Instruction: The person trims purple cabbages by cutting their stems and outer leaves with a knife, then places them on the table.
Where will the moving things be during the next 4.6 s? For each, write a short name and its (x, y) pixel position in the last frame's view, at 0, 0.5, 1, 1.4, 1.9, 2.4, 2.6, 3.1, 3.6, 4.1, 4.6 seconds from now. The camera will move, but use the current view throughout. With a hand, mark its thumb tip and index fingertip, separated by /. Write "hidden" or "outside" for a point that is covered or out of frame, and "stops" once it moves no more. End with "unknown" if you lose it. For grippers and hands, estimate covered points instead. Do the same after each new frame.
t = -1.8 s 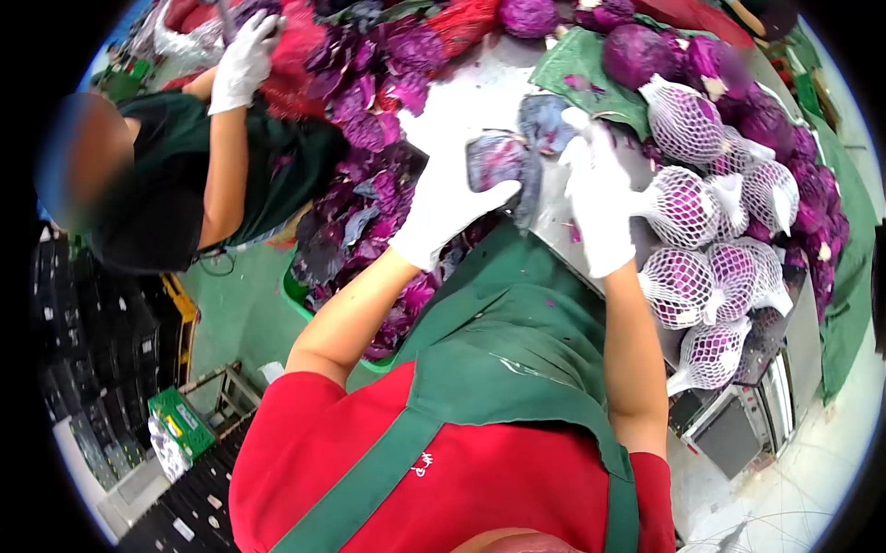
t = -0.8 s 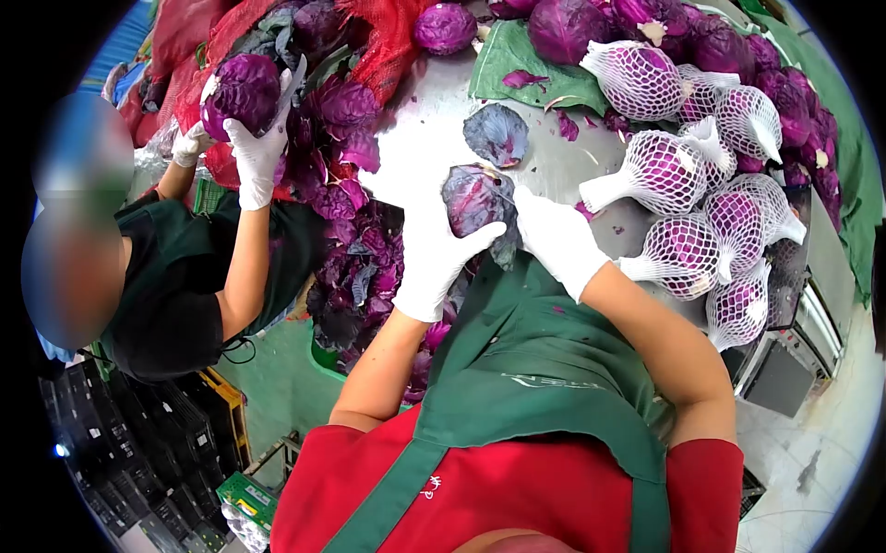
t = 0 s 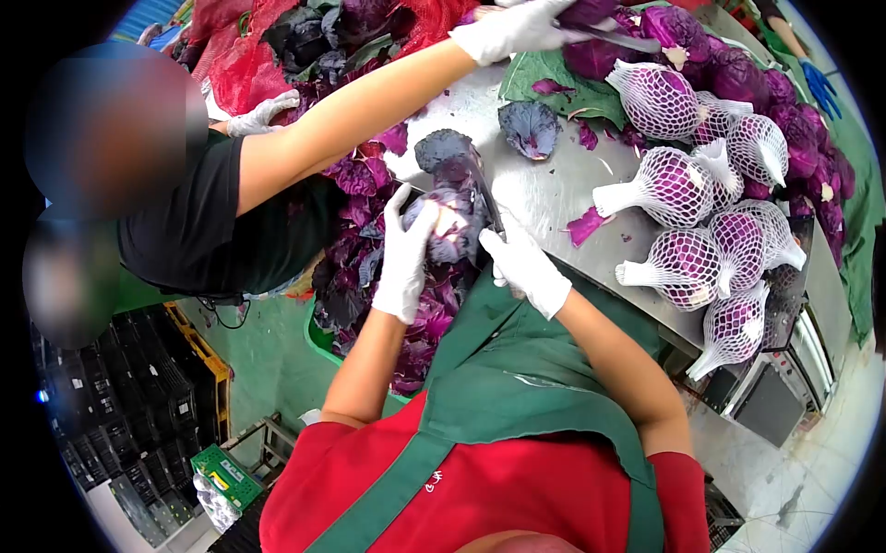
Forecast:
small purple cabbage: (448, 224) (456, 230) (502, 201) (501, 200) (501, 197) (505, 194) (505, 196) (497, 212) (486, 198) (488, 191) (477, 209)
curved knife: (490, 207) (527, 220) (537, 219) (542, 231) (543, 239) (511, 187) (562, 161) (571, 184) (527, 185) (525, 170) (509, 154)
left hand: (430, 205)/(411, 189) (441, 213)/(435, 183) (495, 156)/(488, 147) (503, 149)/(503, 152) (510, 153)/(512, 158) (488, 149)/(484, 147) (478, 162)/(478, 161) (489, 186)/(489, 169) (467, 166)/(468, 153) (492, 180)/(472, 164) (463, 185)/(451, 173)
right hand: (487, 239)/(489, 205) (523, 248)/(508, 236) (536, 247)/(529, 227) (549, 252)/(554, 262) (554, 266)/(561, 272) (527, 211)/(533, 175) (566, 183)/(568, 160) (562, 193)/(587, 155) (510, 217)/(509, 163) (506, 196)/(523, 189) (523, 179)/(521, 149)

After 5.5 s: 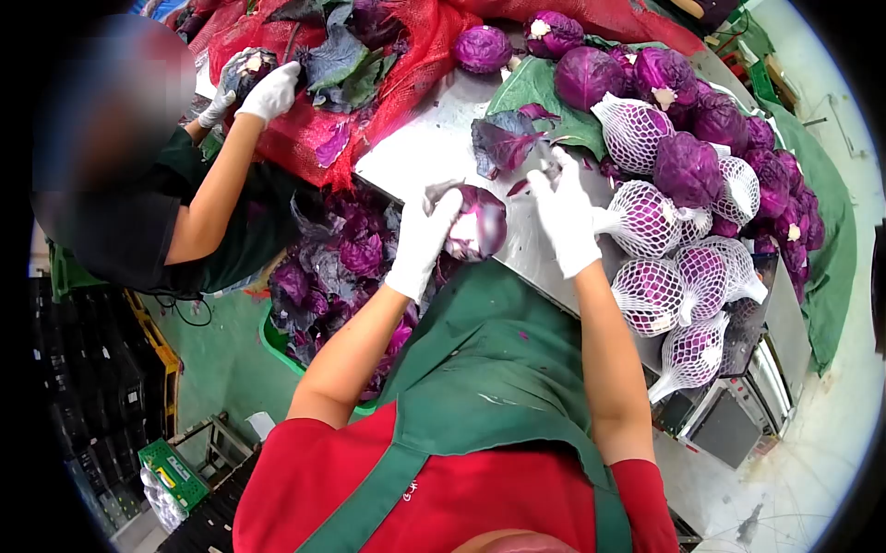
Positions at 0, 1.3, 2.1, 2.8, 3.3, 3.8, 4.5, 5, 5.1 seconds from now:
small purple cabbage: (471, 223) (480, 241) (466, 201) (472, 209) (461, 193) (459, 209) (447, 199) (441, 213) (435, 203)
curved knife: (550, 166) (559, 180) (499, 166) (510, 161) hidden hidden hidden hidden hidden
left hand: (457, 196)/(456, 182) (477, 244)/(469, 186) (480, 217)/(453, 177) (485, 234)/(456, 184) (475, 199)/(459, 177) (472, 225)/(444, 183) (459, 196)/(442, 173) (445, 231)/(427, 182) (439, 208)/(416, 183)
right hand: (536, 176)/(551, 161) (535, 184)/(539, 193) (510, 193)/(512, 158) (517, 182)/(519, 167) (497, 196)/(496, 167) (542, 165)/(543, 158) (497, 180)/(495, 169) (542, 162)/(538, 154) (550, 162)/(546, 152)

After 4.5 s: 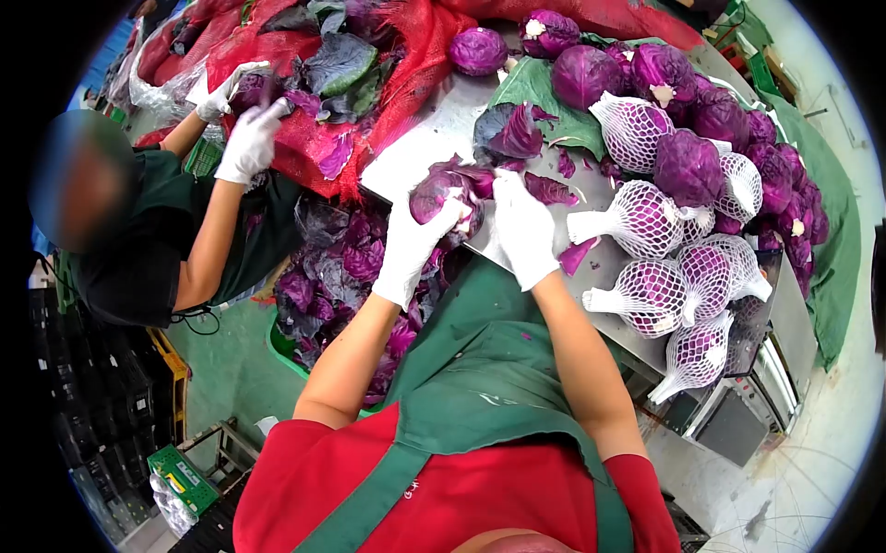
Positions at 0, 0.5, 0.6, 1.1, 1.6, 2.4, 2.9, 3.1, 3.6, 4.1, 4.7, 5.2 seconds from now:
small purple cabbage: (446, 206) (440, 220) (434, 210) (446, 213) (468, 210) (463, 218) (481, 234) (481, 232) (457, 214) (433, 198) (432, 197) (469, 212)
curved knife: hidden hidden hidden (472, 182) (473, 187) (504, 204) (503, 204) (526, 204) (553, 202) (544, 189) (537, 187) (508, 181)
left hand: (457, 203)/(440, 180) (444, 239)/(425, 189) (437, 215)/(415, 190) (455, 246)/(417, 175) (487, 246)/(446, 179) (469, 254)/(431, 195) (500, 260)/(461, 200) (494, 263)/(455, 200) (456, 243)/(412, 195) (431, 187)/(408, 173) (414, 193)/(390, 176) (474, 242)/(456, 168)
right hand: (495, 186)/(493, 174) (541, 165)/(537, 156) (549, 164)/(545, 154) (486, 208)/(482, 188) (483, 215)/(489, 181) (516, 221)/(499, 221) (513, 228)/(513, 208) (532, 218)/(521, 220) (559, 216)/(543, 222) (518, 213)/(548, 180) (515, 200)/(514, 203) (497, 206)/(500, 189)

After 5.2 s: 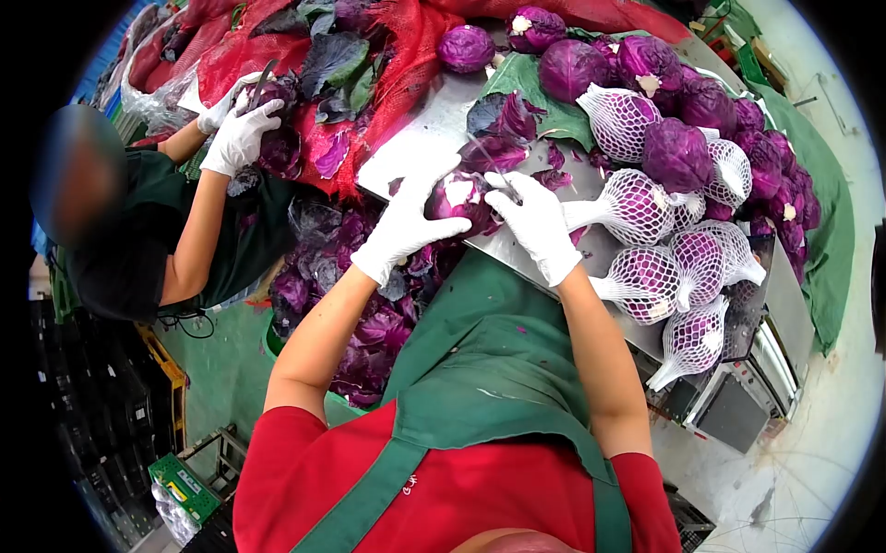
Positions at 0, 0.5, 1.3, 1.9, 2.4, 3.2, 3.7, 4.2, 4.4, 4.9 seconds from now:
small purple cabbage: (461, 203) (457, 194) (423, 196) (388, 181) (463, 203) (464, 204) (469, 219) (470, 224) (453, 219) (465, 220)
curved knife: (498, 173) (474, 174) (519, 155) (471, 200) (476, 183) (530, 171) (539, 178) (549, 186) (553, 189) (539, 182)
left hand: (466, 233)/(447, 161) (481, 218)/(438, 161) (431, 196)/(399, 181) (333, 176)/(387, 170) (481, 234)/(446, 169) (481, 236)/(451, 169) (490, 250)/(468, 185) (490, 252)/(465, 198) (470, 243)/(433, 187) (463, 258)/(469, 199)
right hand: (488, 197)/(490, 181) (486, 196)/(484, 161) (511, 181)/(526, 157) (478, 214)/(472, 206) (492, 206)/(495, 177) (518, 194)/(526, 181) (486, 218)/(500, 215) (473, 247)/(485, 247) (527, 198)/(535, 192) (527, 192)/(528, 195)

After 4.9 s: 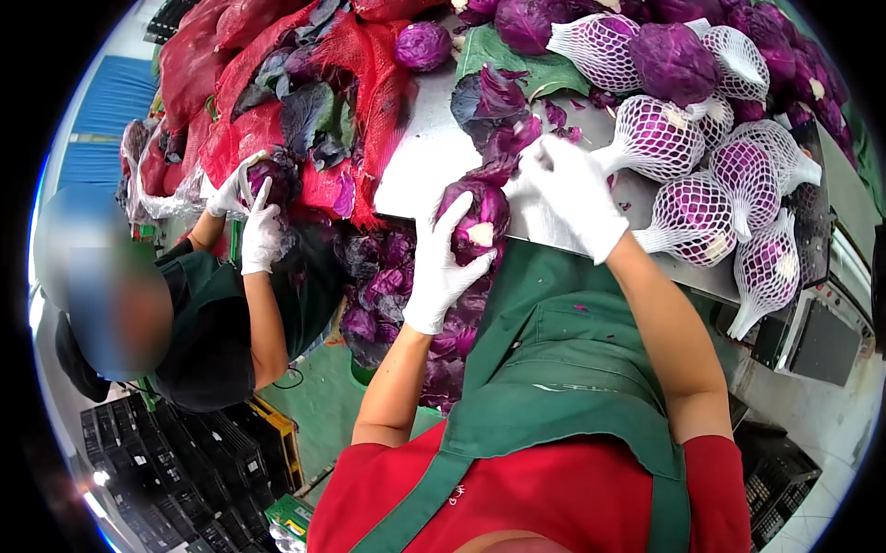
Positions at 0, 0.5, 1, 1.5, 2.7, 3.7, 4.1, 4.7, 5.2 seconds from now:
small purple cabbage: (473, 216) (469, 222) (448, 225) (462, 220) (469, 218) (442, 192) (492, 74) hidden outside
curved knife: (533, 149) (490, 149) (498, 139) hidden (513, 144) (550, 167) (623, 217) (727, 216) (740, 218)
left hand: (489, 253)/(466, 195) (479, 246)/(438, 199) (478, 251)/(402, 192) (488, 248)/(435, 184) (486, 253)/(445, 197) (378, 199)/(463, 176) (439, 59)/(476, 58) unknown
right hand: (523, 165)/(530, 167) (481, 180)/(497, 167) (489, 186)/(504, 151) (478, 217)/(483, 189) (515, 170)/(526, 173) (523, 186)/(515, 184) (605, 235)/(592, 235) (714, 224)/(687, 217) (723, 227)/(695, 223)

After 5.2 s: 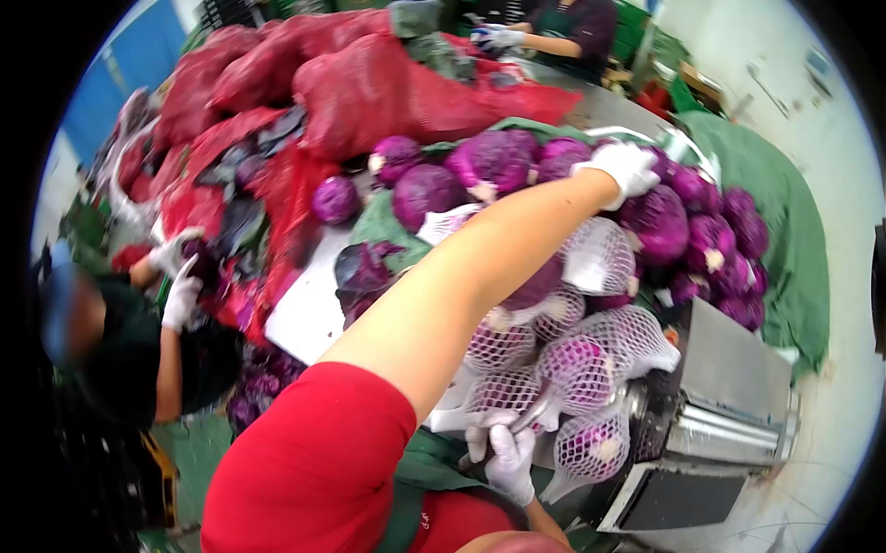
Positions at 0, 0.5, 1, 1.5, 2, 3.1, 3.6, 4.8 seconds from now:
curved knife: (523, 419) (441, 403) (396, 363) (372, 383) (371, 355) (366, 328) (336, 326) (350, 360)
large leafy purple cabbage: (252, 171) (252, 171) (243, 185) (241, 256) (312, 301) (283, 335) (283, 336) (291, 352)
left hand: (652, 179)/(646, 162) (277, 153)/(277, 141) (269, 155)/(257, 160) (287, 257)/(274, 236) (278, 285)/(289, 275) (256, 323)/(257, 296) (271, 320)/(266, 301) (303, 372)/(269, 316)
right hand: (497, 427)/(476, 419) (424, 408)/(410, 406) (374, 374)/(367, 376) (353, 391)/(345, 389) (348, 364)/(357, 344) (355, 349)/(351, 337) (329, 350)/(335, 327) (348, 375)/(355, 352)

